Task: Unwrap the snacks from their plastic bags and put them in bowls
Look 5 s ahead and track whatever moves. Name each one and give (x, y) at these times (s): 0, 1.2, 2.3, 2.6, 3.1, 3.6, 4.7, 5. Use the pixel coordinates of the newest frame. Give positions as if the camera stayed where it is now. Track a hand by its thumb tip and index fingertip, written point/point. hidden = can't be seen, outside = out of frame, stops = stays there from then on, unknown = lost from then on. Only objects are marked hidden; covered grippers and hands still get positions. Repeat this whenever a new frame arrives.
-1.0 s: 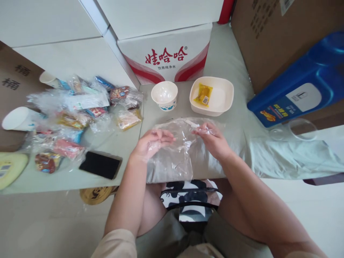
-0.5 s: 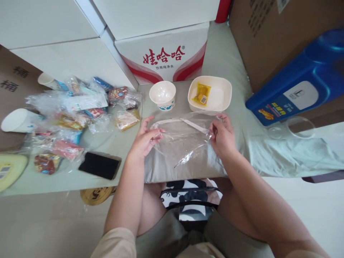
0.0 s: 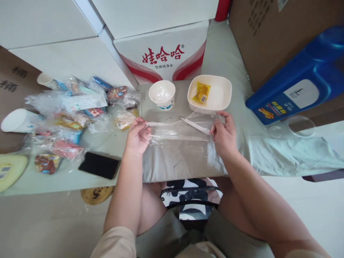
clear plastic wrap: (180, 130) (174, 132) (177, 131) (176, 135) (177, 136) (190, 189) (191, 145) (182, 137)
left hand: (148, 124)/(141, 122) (149, 124)/(142, 117) (153, 126)/(149, 122) (148, 124)/(147, 124) (148, 122)/(145, 127) (173, 135)/(168, 137) (180, 129)/(189, 126) (185, 129)/(182, 129)
right hand: (212, 118)/(216, 115) (201, 135)/(205, 115) (203, 130)/(204, 115) (203, 131)/(200, 126) (206, 131)/(208, 133) (194, 141)/(188, 132) (195, 133)/(198, 131) (190, 137)/(189, 137)

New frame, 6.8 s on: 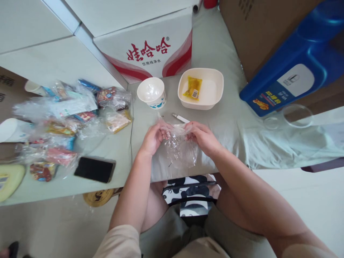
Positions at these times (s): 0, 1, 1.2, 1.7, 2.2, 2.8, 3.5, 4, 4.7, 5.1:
clear plastic wrap: (179, 143) (177, 143) (177, 143) (176, 144) (176, 146) (175, 148) (175, 148) (174, 150) stops
left hand: (162, 121)/(169, 128) (167, 125)/(170, 131) (170, 129)/(170, 132) (171, 129)/(171, 132) (173, 129)/(172, 133) (174, 130)/(173, 133) (174, 130)/(174, 133) stops
right hand: (186, 128)/(186, 132) (184, 131)/(185, 135) (184, 130)/(185, 135) (182, 132)/(184, 137) (181, 135)/(182, 139) (180, 137)/(181, 141) (180, 137)/(181, 141) (180, 139)/(181, 143) stops

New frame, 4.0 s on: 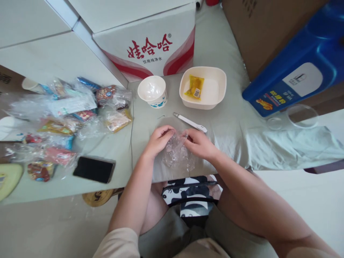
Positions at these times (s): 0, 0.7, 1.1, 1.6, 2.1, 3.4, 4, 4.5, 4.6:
clear plastic wrap: (176, 150) (176, 152) (176, 152) (176, 151) (177, 135) (188, 127) (176, 130) (147, 123) (175, 101)
left hand: (175, 131)/(176, 134) (176, 132)/(177, 135) (176, 132)/(177, 135) (178, 132)/(171, 140) (176, 135)/(165, 117) (166, 127)/(159, 121) (176, 133)/(177, 132) (147, 119)/(140, 126) (178, 94)/(164, 106)
right hand: (181, 139)/(183, 144) (181, 141)/(181, 145) (180, 141)/(181, 145) (184, 132)/(189, 143) (181, 139)/(188, 116) (195, 129)/(200, 124) (175, 138)/(176, 137) (168, 145)/(166, 148) (167, 149)/(165, 153)

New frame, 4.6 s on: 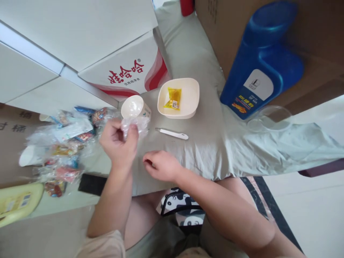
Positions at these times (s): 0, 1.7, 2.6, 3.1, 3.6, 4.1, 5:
clear plastic wrap: (135, 128) hidden (105, 122) stops
clear plastic wrap: (111, 115) hidden (167, 140) (153, 146) (153, 141) (133, 142) (156, 147)
brown chocolate snack packets: hidden hidden (166, 143) (150, 145) (151, 142) (132, 143) (154, 147)
white utility knife: (173, 133) (173, 133) (171, 135) (171, 135) (158, 140) (167, 139) hidden
right hand: (146, 166)/(145, 169) (148, 171)/(149, 175) unknown

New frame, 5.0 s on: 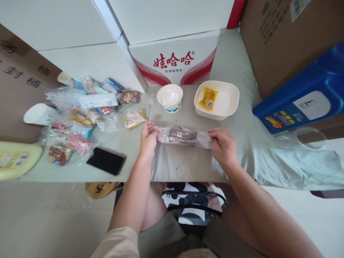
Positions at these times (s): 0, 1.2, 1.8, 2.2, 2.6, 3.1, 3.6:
clear plastic wrap: (183, 137) (182, 143) (180, 144) (180, 145) (180, 145) (180, 145) (186, 147)
brown chocolate snack packets: (182, 136) (182, 142) (181, 144) (182, 144) (182, 144) (181, 144) (187, 140)
left hand: (158, 134)/(155, 126) (176, 139)/(175, 141) (177, 137)/(173, 139) (177, 136)/(173, 139) (177, 138)/(175, 140) (176, 136)/(174, 139) (181, 139)/(177, 142)
right hand: (213, 137)/(206, 140) (193, 147)/(189, 145) (192, 148)/(188, 147) (192, 149)/(188, 150) (191, 150)/(188, 152) (190, 150)/(186, 151) (189, 146)/(191, 135)

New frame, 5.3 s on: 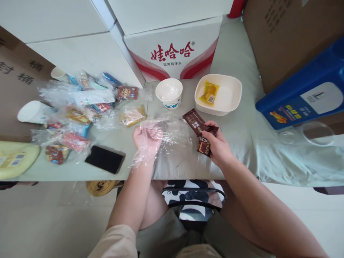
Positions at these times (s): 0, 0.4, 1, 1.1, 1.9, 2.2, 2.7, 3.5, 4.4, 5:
clear plastic wrap: (161, 140) (165, 135) (159, 140) (165, 142) (189, 138) (188, 134) (188, 144) (181, 142) (176, 136) (185, 138)
brown chocolate snack packets: (201, 130) (237, 102) (226, 100) stops
left hand: (145, 120)/(145, 131) (150, 121)/(150, 131) (151, 124)/(149, 133) (154, 125)/(153, 136) (177, 132)/(174, 121) (175, 129)/(174, 123) (180, 133)/(178, 131) (170, 125)/(169, 129) (182, 135)/(170, 123) (161, 132)/(158, 124)
right hand: (202, 131)/(205, 125) (266, 92)/(265, 77) (204, 127)/(208, 116) (189, 136)/(196, 117) (198, 126)/(201, 116) (197, 130)/(197, 125) (193, 133)/(192, 131) (192, 127)/(194, 131) (196, 132)/(210, 108) (218, 122)/(222, 114)

